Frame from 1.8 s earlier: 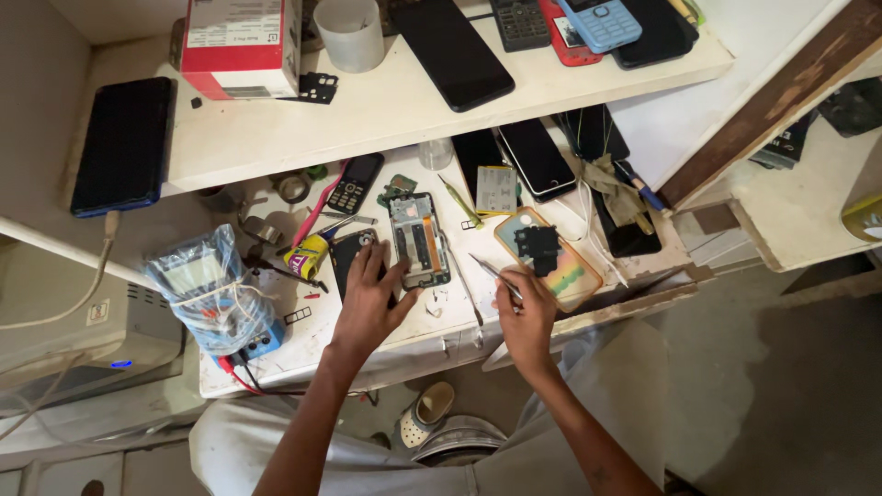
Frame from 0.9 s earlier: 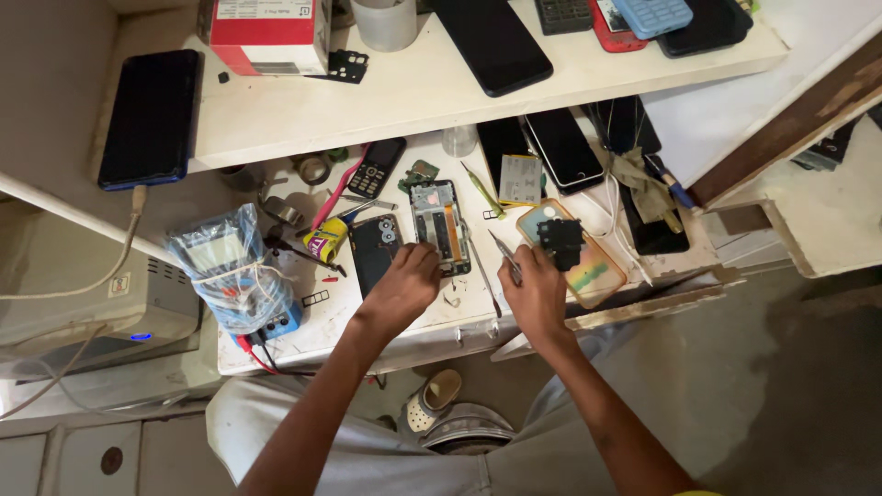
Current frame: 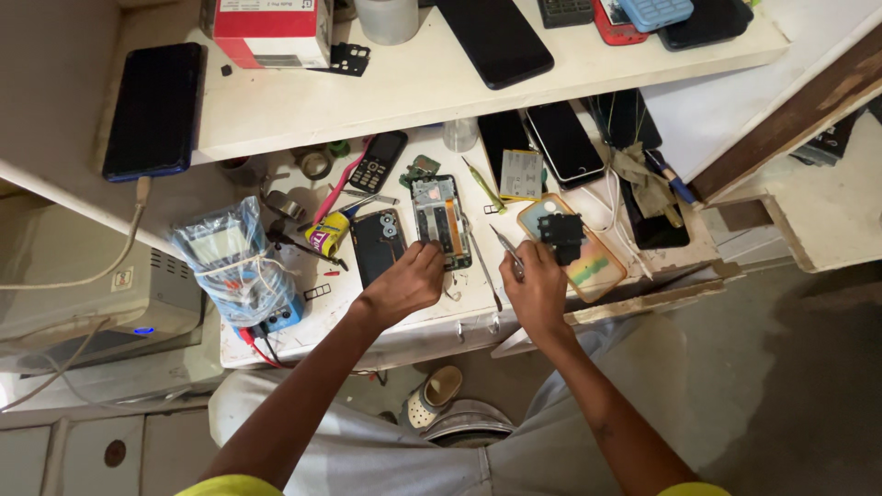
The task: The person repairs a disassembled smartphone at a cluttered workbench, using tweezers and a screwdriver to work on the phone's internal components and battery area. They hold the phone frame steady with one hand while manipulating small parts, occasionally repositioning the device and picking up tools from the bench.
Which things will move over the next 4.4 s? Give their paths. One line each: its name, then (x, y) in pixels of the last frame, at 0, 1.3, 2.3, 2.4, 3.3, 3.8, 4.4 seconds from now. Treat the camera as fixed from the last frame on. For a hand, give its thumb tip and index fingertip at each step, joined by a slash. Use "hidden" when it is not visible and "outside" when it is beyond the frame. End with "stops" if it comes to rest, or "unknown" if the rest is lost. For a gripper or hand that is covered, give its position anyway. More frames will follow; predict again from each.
metal tweezers: (509, 249) (503, 243) (479, 285) (479, 285) (478, 284) (475, 290) (476, 293)
right hand: (505, 254)/(520, 261) (486, 270)/(495, 264) (487, 300)/(486, 285) (489, 297)/(485, 284) (494, 306)/(484, 286) (494, 322)/(485, 296) (491, 327)/(483, 301)

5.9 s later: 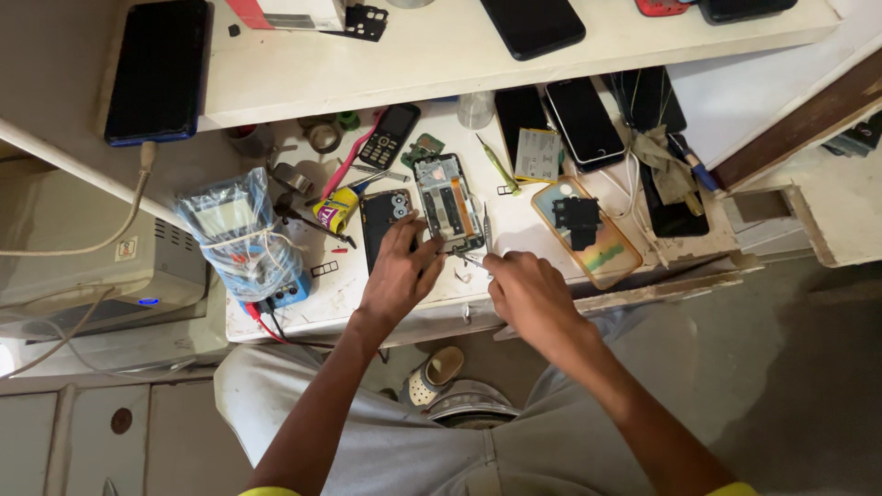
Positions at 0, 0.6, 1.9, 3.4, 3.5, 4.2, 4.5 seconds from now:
right hand: (496, 283)/(491, 271) (491, 308)/(483, 282) (487, 300)/(480, 279) (482, 314)/(478, 292) (482, 316)/(478, 292) (486, 272)/(487, 265) (486, 295)/(484, 281)

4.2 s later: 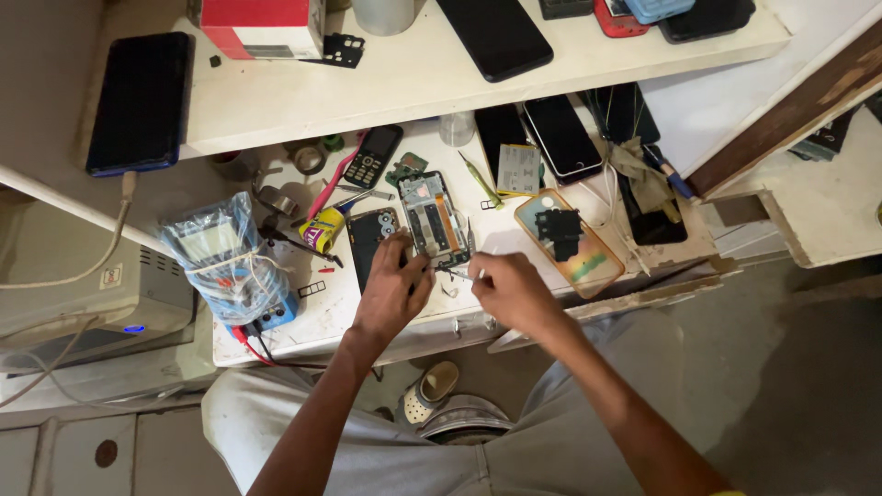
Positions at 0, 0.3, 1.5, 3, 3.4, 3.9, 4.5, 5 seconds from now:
metal tweezers: (469, 278) (465, 288) (459, 295) (472, 289) (472, 290) (474, 287) (478, 293) (480, 290)
right hand: (474, 285)/(474, 279) (474, 308)/(472, 294) (471, 332)/(467, 308) (481, 318)/(476, 301) (479, 324)/(474, 300) (482, 311)/(478, 293) (491, 316)/(489, 298) (492, 314)/(490, 297)

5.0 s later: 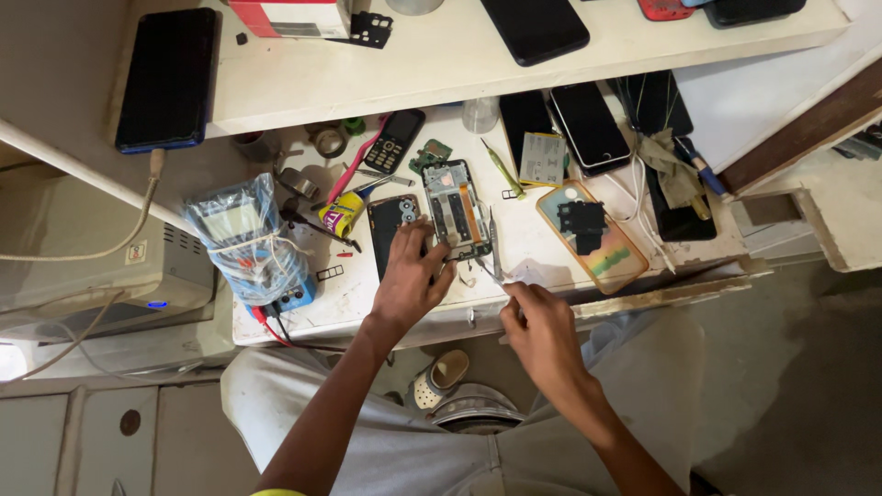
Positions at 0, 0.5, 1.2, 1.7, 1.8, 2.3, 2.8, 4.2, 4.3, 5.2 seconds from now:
metal tweezers: (498, 281) (501, 277) (502, 278) (504, 278) (505, 277) (499, 281) (504, 275) (521, 273) stops
right hand: (509, 305)/(507, 288) (511, 303)/(510, 285) (509, 309)/(509, 291) (514, 307)/(512, 287) (514, 302)/(511, 283) (509, 312)/(503, 288) (511, 301)/(509, 284) (540, 290)/(521, 274) (541, 289)/(522, 273) (533, 295)/(517, 279)

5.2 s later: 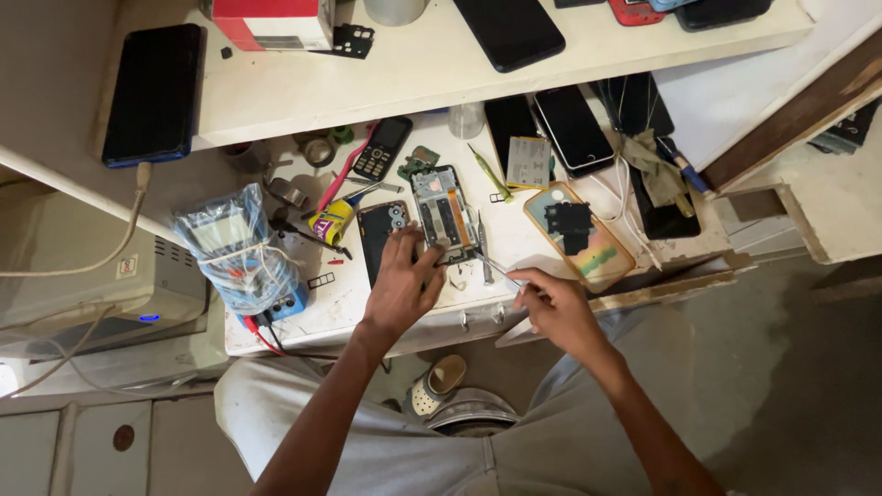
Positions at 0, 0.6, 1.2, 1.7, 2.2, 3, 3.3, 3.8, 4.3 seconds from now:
metal tweezers: (513, 278) (515, 272) (528, 250) (530, 251) (528, 234) (526, 235) (531, 227) (523, 259) (498, 296)
right hand: (525, 297)/(509, 281) (516, 288)/(512, 275) (542, 267)/(535, 262) (539, 251)/(531, 249) (541, 232)/(528, 233) (542, 232)/(531, 233) (540, 230)/(528, 230) (526, 263)/(525, 256) (499, 296)/(484, 286)

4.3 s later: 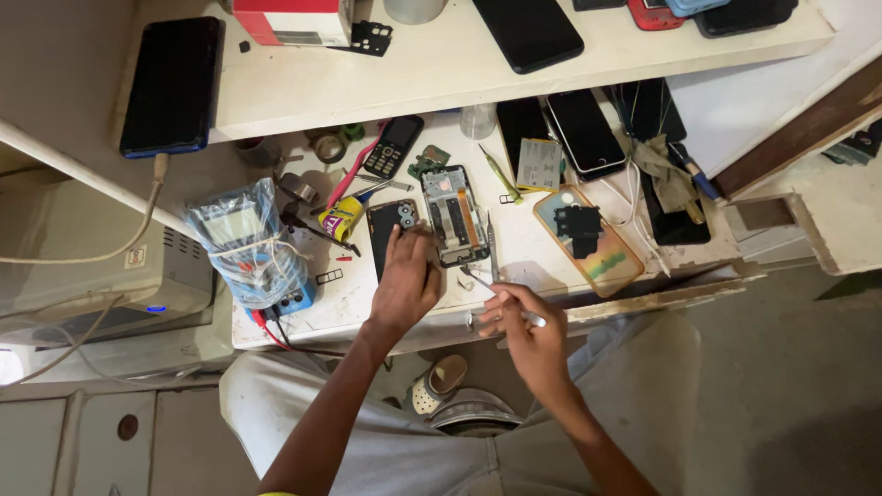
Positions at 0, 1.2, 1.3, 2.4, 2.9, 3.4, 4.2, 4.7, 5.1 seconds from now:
metal tweezers: (504, 298) (497, 295) (501, 297) (509, 241) (504, 229) (506, 233) (548, 223) (516, 236) (546, 237)
thin metal pry tool: (492, 249) (492, 249) (492, 249) (492, 249) (492, 249) (501, 247) (512, 237) stops
left hand: (434, 268)/(436, 241) (447, 268)/(442, 251) (447, 269)/(446, 254) (461, 282)/(451, 245) (458, 281)/(448, 243) (460, 284)/(452, 248) (462, 288)/(462, 251) stops
right hand: (506, 297)/(490, 287) (494, 294)/(480, 283) (501, 295)/(488, 284) (520, 279)/(507, 252) (498, 260)/(502, 242) (505, 263)/(517, 259) (549, 230)/(548, 212) (516, 241)/(519, 232) (542, 242)/(541, 235)

